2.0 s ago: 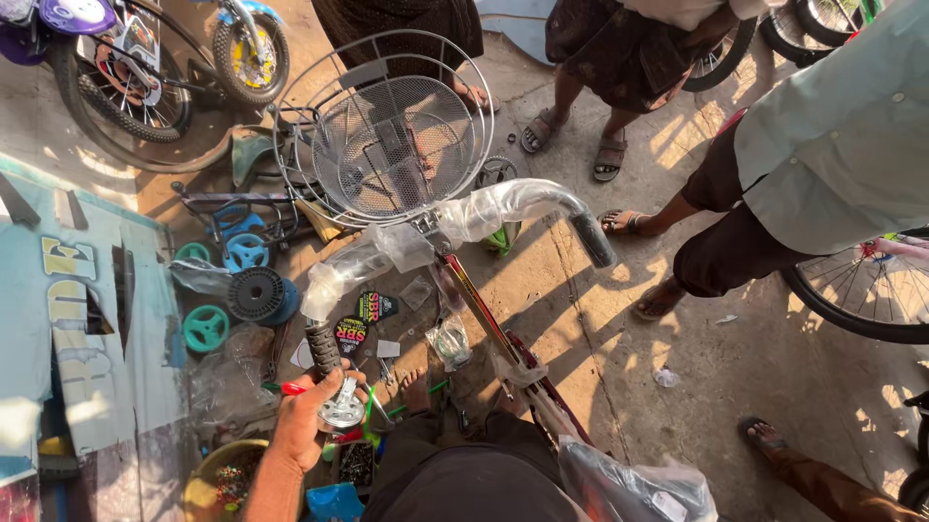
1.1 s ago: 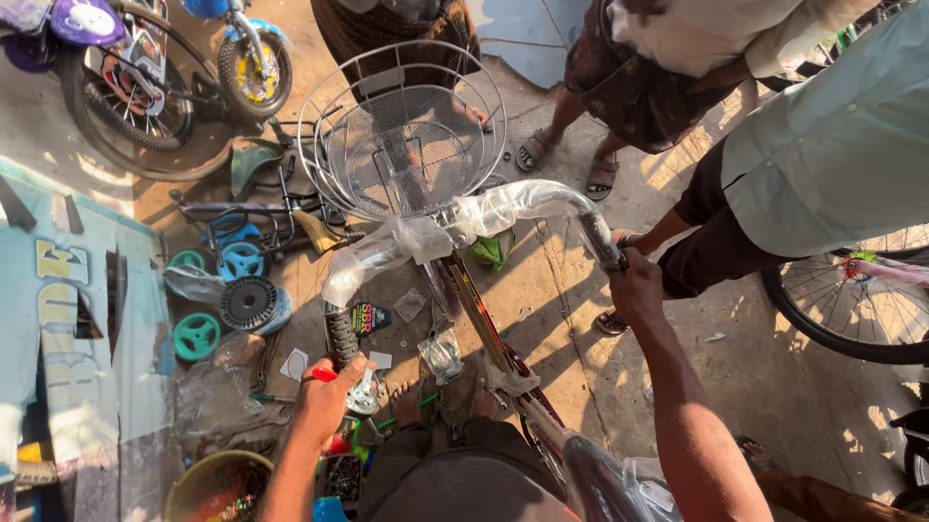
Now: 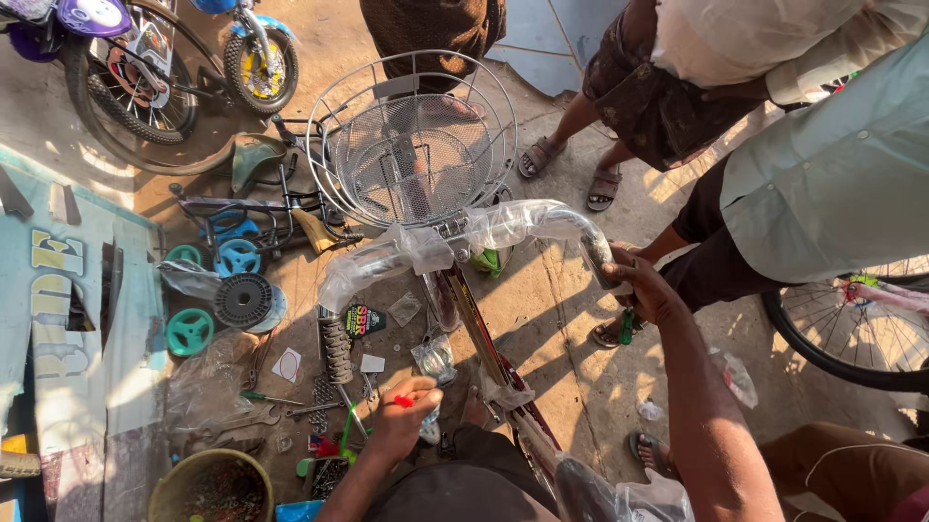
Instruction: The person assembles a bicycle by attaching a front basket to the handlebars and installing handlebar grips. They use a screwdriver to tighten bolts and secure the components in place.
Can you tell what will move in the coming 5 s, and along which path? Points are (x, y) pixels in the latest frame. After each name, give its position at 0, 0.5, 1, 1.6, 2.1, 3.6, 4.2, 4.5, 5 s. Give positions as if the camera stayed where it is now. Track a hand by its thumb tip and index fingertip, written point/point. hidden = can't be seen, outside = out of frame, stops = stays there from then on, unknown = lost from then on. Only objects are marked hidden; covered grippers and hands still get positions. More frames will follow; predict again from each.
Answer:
bicycle with wire front basket: (447, 273) (450, 267) (443, 269) (417, 259) (424, 265) (426, 257) (407, 282) (402, 283) (387, 289)
chrome bell with red lever: (427, 415) (478, 304) (388, 237) (432, 244) (431, 248) (445, 291) (428, 190) (424, 201) (424, 201)
green-handled screwdriver: (627, 322) (634, 350) (653, 294) (545, 255) (660, 287) (450, 253) (431, 281) (422, 293) (408, 313)
clear plastic handlebar wrap: (370, 261) (370, 261) (370, 261) (370, 261) (370, 261) (370, 261) (370, 261) (370, 261) (369, 291)
left hand: (436, 394)/(435, 388) (492, 289)/(483, 273) (378, 214)/(382, 205) (397, 209)/(402, 208) (390, 210)/(394, 203) (399, 274)/(408, 257) (358, 350)/(329, 350) (355, 346)/(309, 327) (344, 351)/(299, 319)
right hand: (605, 262)/(599, 246) (605, 274)/(606, 273) (557, 263)/(570, 246) (483, 242)/(475, 226) (572, 232)/(590, 226) (423, 331)/(441, 260) (389, 213)/(418, 193) (325, 318)/(352, 274) (348, 357)/(333, 339)

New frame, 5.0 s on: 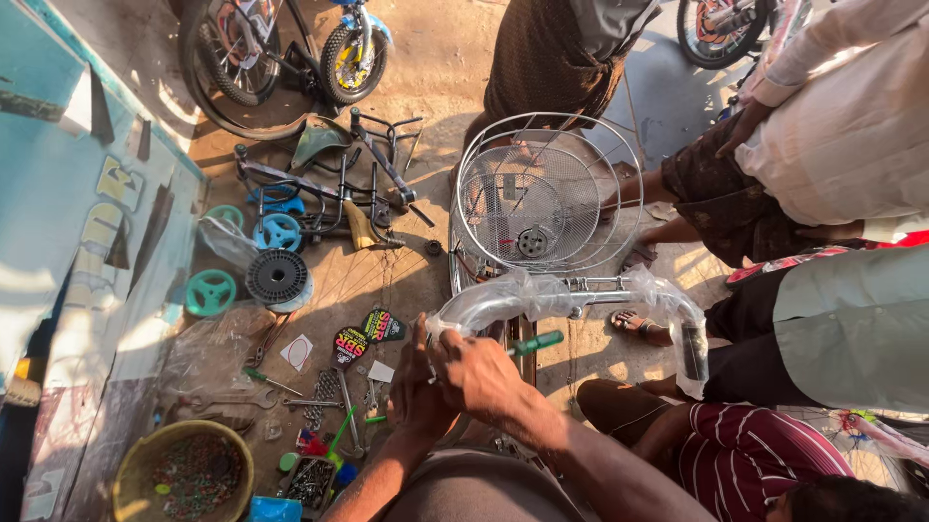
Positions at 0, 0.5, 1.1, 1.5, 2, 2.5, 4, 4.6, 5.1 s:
bicycle with wire front basket: (528, 319) (530, 317) (537, 315) (527, 324) (538, 341) (531, 331) (517, 300) (540, 308) (550, 361)
green-handled screwdriver: (528, 345) hidden hidden hidden hidden hidden (472, 331) (453, 319) hidden
clear plastic handlebar wrap: (472, 309) (478, 319) (489, 311) (480, 319) (494, 329) (489, 303) (464, 306) (464, 288) (486, 357)
left hand: (465, 365)/(440, 323) (452, 358)/(441, 349) (457, 319)/(455, 320) (448, 337)/(461, 312) (453, 374)/(443, 346) (467, 374)/(441, 343) (461, 274)/(473, 259) (492, 274)/(528, 253) (536, 337)/(533, 327)
right hand: (459, 370)/(447, 348) (484, 361)/(492, 335) (490, 349)/(489, 349) (514, 288)/(512, 278) (509, 270)/(508, 268) (482, 263)/(490, 256) (536, 234)/(522, 232) (579, 298)/(554, 289) (398, 366)/(396, 366)

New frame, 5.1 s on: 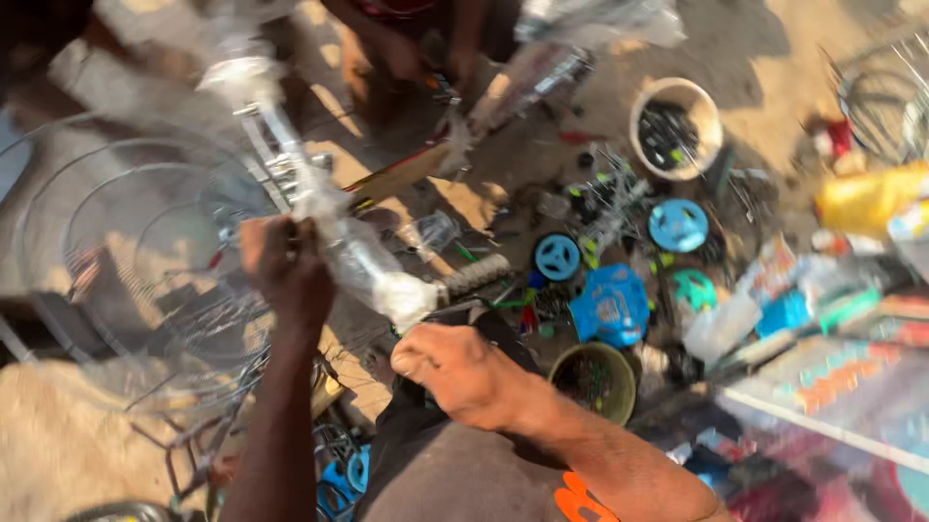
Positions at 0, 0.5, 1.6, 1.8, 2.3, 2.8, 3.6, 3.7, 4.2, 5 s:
bicycle with wire front basket: (327, 200) (402, 211) (445, 200) (441, 190) (425, 152) (407, 151) (400, 194) (394, 193) (381, 206) (421, 216)
green-handled screwdriver: hidden hidden (586, 416) (570, 351) (553, 272) (483, 229) (491, 343) (482, 337) (508, 344) outside
clear plastic handlebar wrap: (363, 261) (395, 260) (439, 235) (445, 225) (422, 176) (416, 177) (417, 235) (420, 235) (408, 229) (471, 313)
left hand: (309, 226)/(300, 235) (380, 205)/(362, 196) (414, 203)/(418, 197) (416, 186)/(417, 189) (401, 128)/(413, 144) (410, 137)/(398, 154) (355, 155)/(372, 169) (359, 160)/(375, 174) (404, 152)/(395, 167) (428, 171)/(414, 179)
right hand: (406, 360)/(409, 359) (563, 336)/(557, 322) (515, 358)/(506, 339) (471, 317)/(465, 312) (454, 219)/(458, 217) (422, 216)/(425, 210) (421, 297)/(395, 269) (402, 274)/(379, 245) (414, 285)/(415, 275) (668, 487)/(662, 468)

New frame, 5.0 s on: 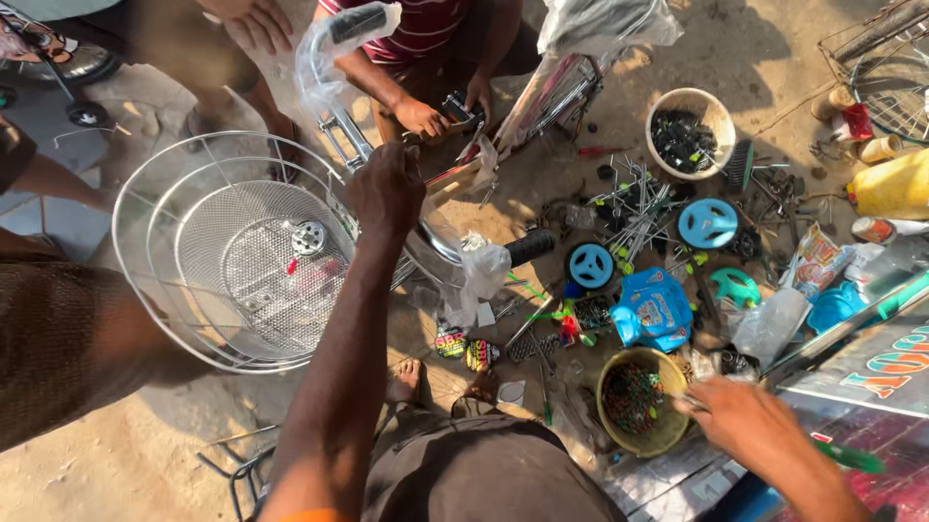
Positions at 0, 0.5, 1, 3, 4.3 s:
bicycle with wire front basket: (414, 196) (416, 185) (405, 197) (390, 162) (417, 191)
green-handled screwdriver: (835, 452) (454, 378) (526, 260) hidden (506, 203)
clear plastic handlebar wrap: (472, 278) (431, 264) (424, 243) hidden (412, 240)
left hand: (414, 154)/(403, 164) (448, 196)/(432, 197) (401, 183)/(333, 170) (415, 153)/(345, 143) (402, 194)/(388, 213)
right hand: (676, 412)/(669, 396) (464, 287)/(458, 281) (447, 295)/(432, 281) (441, 236)/(433, 232) (403, 189)/(411, 189)

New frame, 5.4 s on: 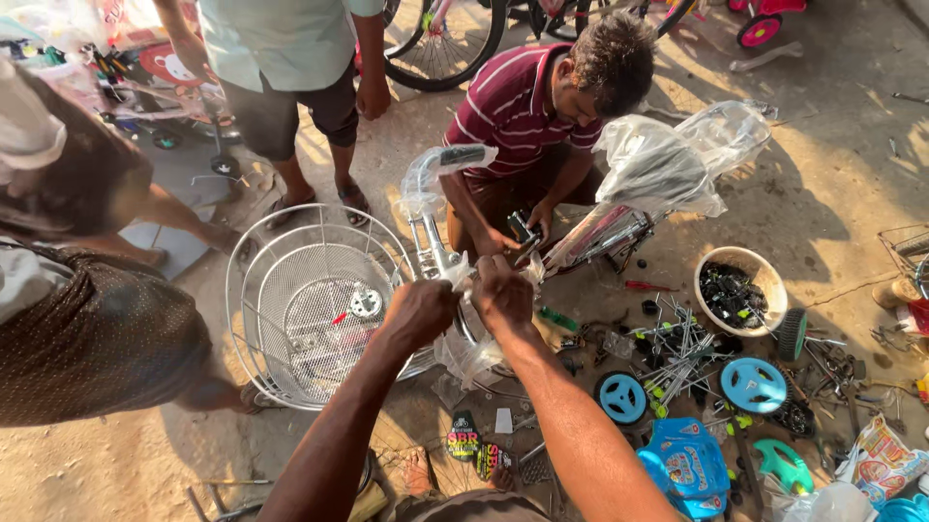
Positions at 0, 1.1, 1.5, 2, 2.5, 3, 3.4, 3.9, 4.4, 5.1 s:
green-handled screwdriver: (552, 318) (587, 343) (602, 354) (589, 375) (576, 396) (585, 355) (630, 422) hidden hidden (565, 331)
clear plastic handlebar wrap: (464, 334) (480, 337) (459, 366) (485, 362) (464, 357) (454, 374) (504, 364) (514, 357) (498, 352) (493, 343)
left hand: (455, 296)/(439, 313) (470, 362)/(460, 343) (493, 377)/(486, 381) (470, 357)/(466, 350) (429, 342)/(436, 352) (464, 350)/(461, 360) (472, 359)/(474, 372) (499, 361)/(489, 373) (487, 340)/(473, 353) (496, 390)/(467, 385)
right hand: (473, 277)/(483, 272) (589, 356)/(589, 358) (509, 359)/(506, 336) (535, 362)/(539, 349) (496, 367)/(507, 379) (474, 368)/(474, 345) (556, 412)/(552, 407) (484, 318)/(473, 304) (484, 326)/(500, 326) (477, 307)/(507, 309)

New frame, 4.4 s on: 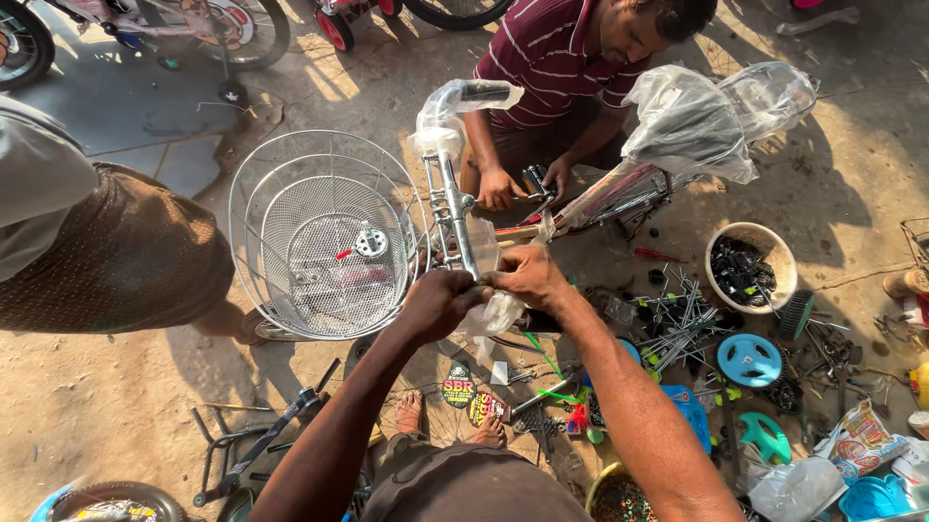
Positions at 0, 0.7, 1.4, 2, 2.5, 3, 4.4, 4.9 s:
green-handled screwdriver: hidden (567, 291) (599, 315) (630, 339) (584, 297) hidden hidden hidden
clear plastic handlebar wrap: (496, 307) (493, 297) (480, 297) (499, 300) (480, 309) (499, 271) (515, 290) (499, 291)
left hand: (487, 294)/(472, 306) (492, 343)/(463, 338) (447, 337)/(447, 342) (470, 317)/(461, 323) (477, 332)/(463, 329) (508, 306)/(482, 313) (512, 306)/(479, 319) (507, 338)/(482, 342)
right hand: (484, 280)/(500, 282) (478, 260)/(510, 264) (469, 242)/(490, 241) (537, 348)/(531, 345) (484, 316)/(465, 294) (502, 289)/(504, 289) (505, 278)/(516, 276) (519, 260)/(535, 260)

